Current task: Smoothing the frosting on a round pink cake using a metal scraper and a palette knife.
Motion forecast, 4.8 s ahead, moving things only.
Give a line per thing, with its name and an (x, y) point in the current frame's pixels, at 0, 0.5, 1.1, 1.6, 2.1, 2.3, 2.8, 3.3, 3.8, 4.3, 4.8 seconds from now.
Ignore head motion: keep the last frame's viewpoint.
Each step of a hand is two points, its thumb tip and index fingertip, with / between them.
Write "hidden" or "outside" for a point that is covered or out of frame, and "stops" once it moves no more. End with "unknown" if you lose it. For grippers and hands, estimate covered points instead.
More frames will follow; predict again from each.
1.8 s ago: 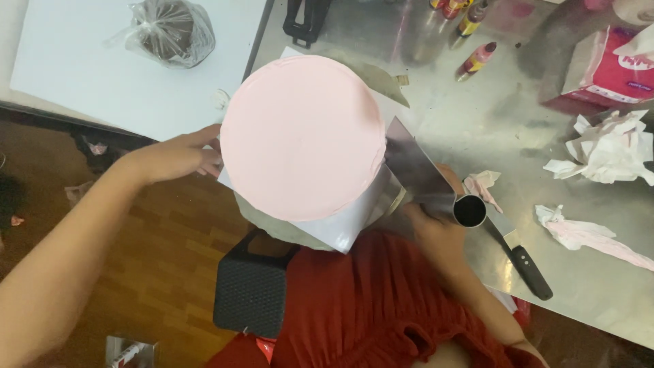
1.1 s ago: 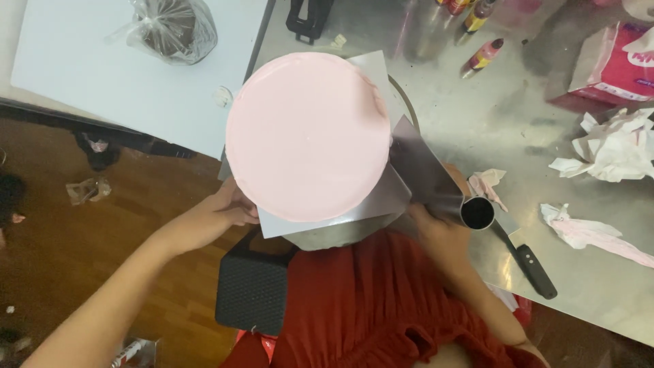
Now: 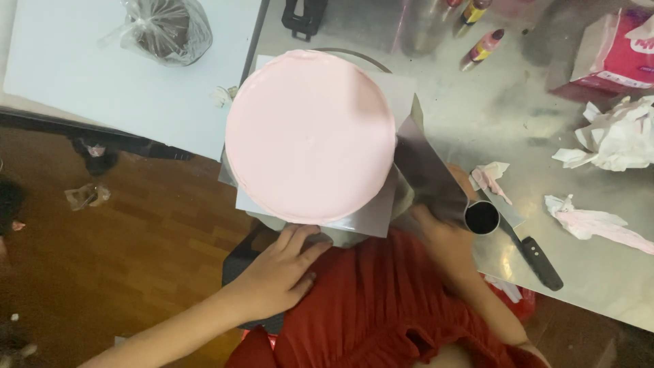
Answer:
round pink cake on board and turntable: (310, 143) (311, 141) (309, 144) (309, 141) (304, 131) (302, 124) (298, 115) (300, 107) (306, 117) (302, 131) (296, 144)
metal scraper with tube handle: (435, 179) (434, 182) (433, 187) (452, 219) (577, 202) (581, 188) (577, 198) (584, 206) (585, 210) (601, 190) (460, 131)
left hand: (311, 283)/(328, 244) (330, 266)/(362, 248) (398, 269)/(406, 266) (412, 274)/(418, 271) (341, 269)/(349, 261) (325, 257)/(332, 250) (214, 183)/(227, 175) (179, 49)/(223, 71) (207, 8)/(231, 61) outside/(300, 53) (449, 77)/(392, 87)
right hand: (413, 206)/(426, 176) (415, 205)/(429, 176) (414, 213)/(423, 189) (430, 241)/(439, 223) (531, 234)/(576, 209) (542, 230)/(575, 213) (555, 237)/(591, 191) (578, 255)/(597, 234) (588, 247)/(617, 203) (543, 224)/(596, 197) (447, 164)/(461, 163)

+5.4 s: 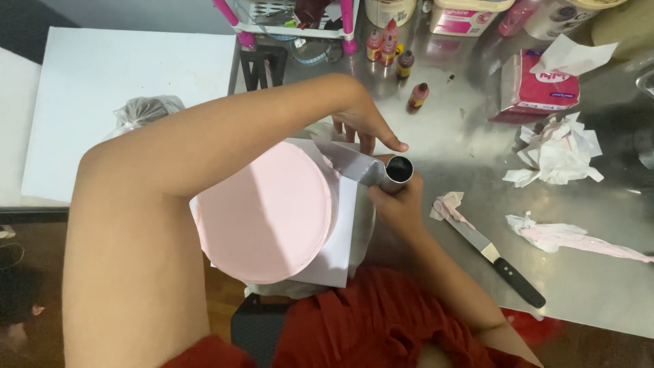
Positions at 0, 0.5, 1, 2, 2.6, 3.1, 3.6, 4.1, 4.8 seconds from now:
round pink cake on board and turntable: (270, 213) (270, 212) (268, 208) (270, 197) (272, 193) (270, 192) (269, 188) stops
metal scraper with tube handle: (361, 166) (363, 175) (369, 183) (375, 193) stops
left hand: (406, 151)/(366, 164) (397, 160)/(367, 169) (391, 154)/(362, 159) (342, 111)/(325, 123) (293, 104)/(281, 110) (260, 115)/(256, 117) (229, 134)/(231, 133) (217, 162)/(213, 160) (209, 220)/(212, 177)
right hand: (374, 189)/(372, 169) (372, 193)/(369, 178) (376, 208)/(372, 184) (380, 216)/(375, 191) (376, 219)/(376, 192) (375, 224)/(376, 194) (376, 222)/(376, 194) (377, 224)/(378, 195) (378, 225)/(381, 193)

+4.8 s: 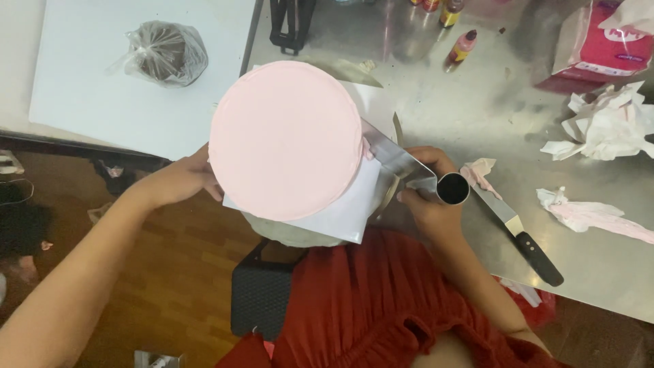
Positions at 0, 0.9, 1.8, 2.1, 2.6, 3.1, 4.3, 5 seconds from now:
round pink cake on board and turntable: (290, 146) (295, 147) (295, 147) (298, 147) (301, 143) (301, 141) (302, 140) (273, 157)
metal scraper with tube handle: (406, 164) (412, 170) (418, 172) (420, 170) (423, 168) (422, 169) (580, 195) (580, 243)
left hand: (223, 177)/(227, 133) (241, 218)/(246, 193) (292, 255)/(304, 235) (317, 260)/(333, 231) (356, 253)/(380, 232) (389, 261)/(404, 258) (372, 267)/(384, 265) (357, 286)/(363, 280)
right hand: (400, 198)/(408, 164) (402, 198)/(410, 169) (406, 202)/(416, 169) (409, 203)/(418, 170) (411, 204)/(420, 171) (411, 203)/(421, 172) (540, 228)/(579, 187) (568, 282)/(595, 248)

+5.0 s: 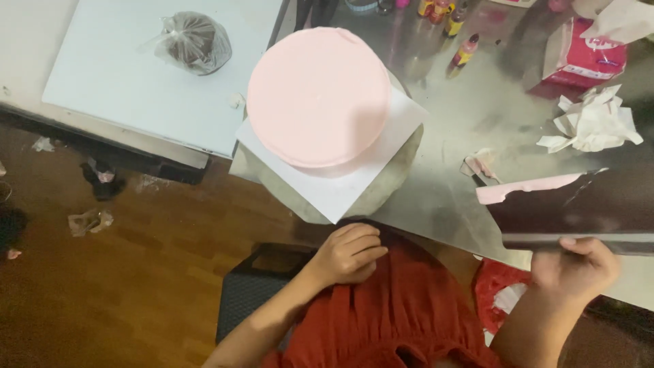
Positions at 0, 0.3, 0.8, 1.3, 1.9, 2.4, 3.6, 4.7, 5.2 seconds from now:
metal scraper with tube handle: (577, 210) (563, 241) (535, 324) (536, 339) (436, 277) (439, 171) (478, 179) (477, 178) (495, 199)
black-handled palette knife: (477, 178) (477, 178) (477, 178) (477, 178) (477, 178) (507, 205) (574, 207) (616, 255) (610, 204)
left hand: (374, 259)/(383, 249) (338, 232)/(346, 221) (275, 189)/(271, 174) (264, 183)/(257, 170) (439, 253)/(448, 265) (434, 154)/(438, 160) (473, 149)/(463, 146) (478, 152)/(473, 155) (502, 170)/(502, 179)
right hand: (570, 246)/(591, 213) (547, 274)/(570, 229) (516, 354)/(541, 302) outside/(541, 324) (422, 317)/(453, 284) (519, 232)/(531, 217) (602, 254)/(612, 228) (620, 297)/(631, 274) (609, 254)/(645, 237)

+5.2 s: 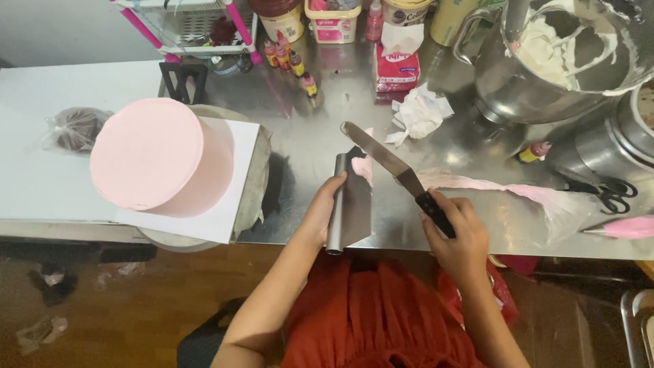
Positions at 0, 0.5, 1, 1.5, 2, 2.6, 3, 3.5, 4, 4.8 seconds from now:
round pink cake on board and turntable: (163, 162) (163, 162) (163, 162) (163, 162) (163, 162) (163, 162) (163, 162) (163, 162) (169, 170) (216, 179)
metal scraper with tube handle: (350, 198) (342, 182) (337, 187) (345, 201) (323, 225) (331, 244) (368, 199) (387, 171) (355, 111) (367, 108)
black-handled palette knife: (404, 176) (456, 197) (394, 207) (391, 183) (422, 170) (381, 186) (371, 191) (357, 198) stops
left hand: (344, 174)/(351, 180) (318, 163)/(318, 159) (305, 182)/(300, 173) (307, 200)/(306, 190) (280, 222)/(281, 211) (286, 240)/(293, 230) (320, 214)/(323, 203) (292, 249)/(290, 246) (282, 235)/(278, 232) (71, 205)/(101, 207)
right hand: (423, 214)/(433, 192) (464, 227)/(482, 216) (431, 232)/(433, 217) (415, 209)/(422, 194) (448, 198)/(453, 190) (399, 206)/(407, 194) (376, 247)/(379, 217) (413, 182)/(390, 181) (372, 120)/(366, 103) (384, 112)/(384, 97)

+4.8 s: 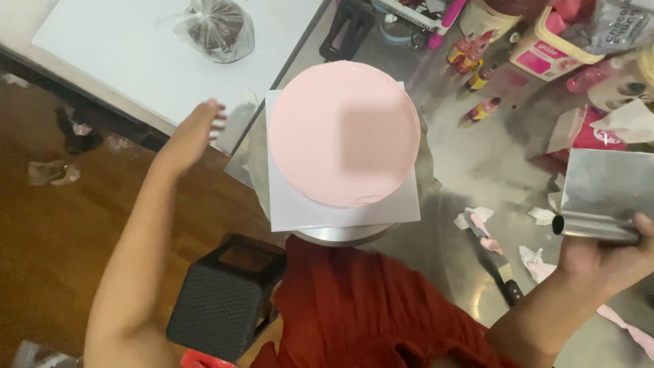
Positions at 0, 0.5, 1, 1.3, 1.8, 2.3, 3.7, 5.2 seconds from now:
round pink cake on board and turntable: (344, 143) (345, 143) (334, 149) (330, 156) (336, 159) (338, 161) hidden (335, 144)
metal scraper with tube handle: (607, 196) (620, 226) (587, 181) (491, 160) (443, 150) (439, 148) (447, 155) (447, 164)
left hand: (209, 101)/(225, 111) (272, 33)/(275, 79) (409, 32)/(351, 77) (468, 96)/(408, 113) (494, 140)/(432, 148) (497, 134)/(436, 147) unknown
right hand: (641, 221)/(642, 199) outside (535, 215)/(557, 213) (467, 188)/(480, 182) (433, 182)/(446, 157) (432, 181)/(440, 161) (434, 190)/(443, 178) (432, 197)/(446, 179)

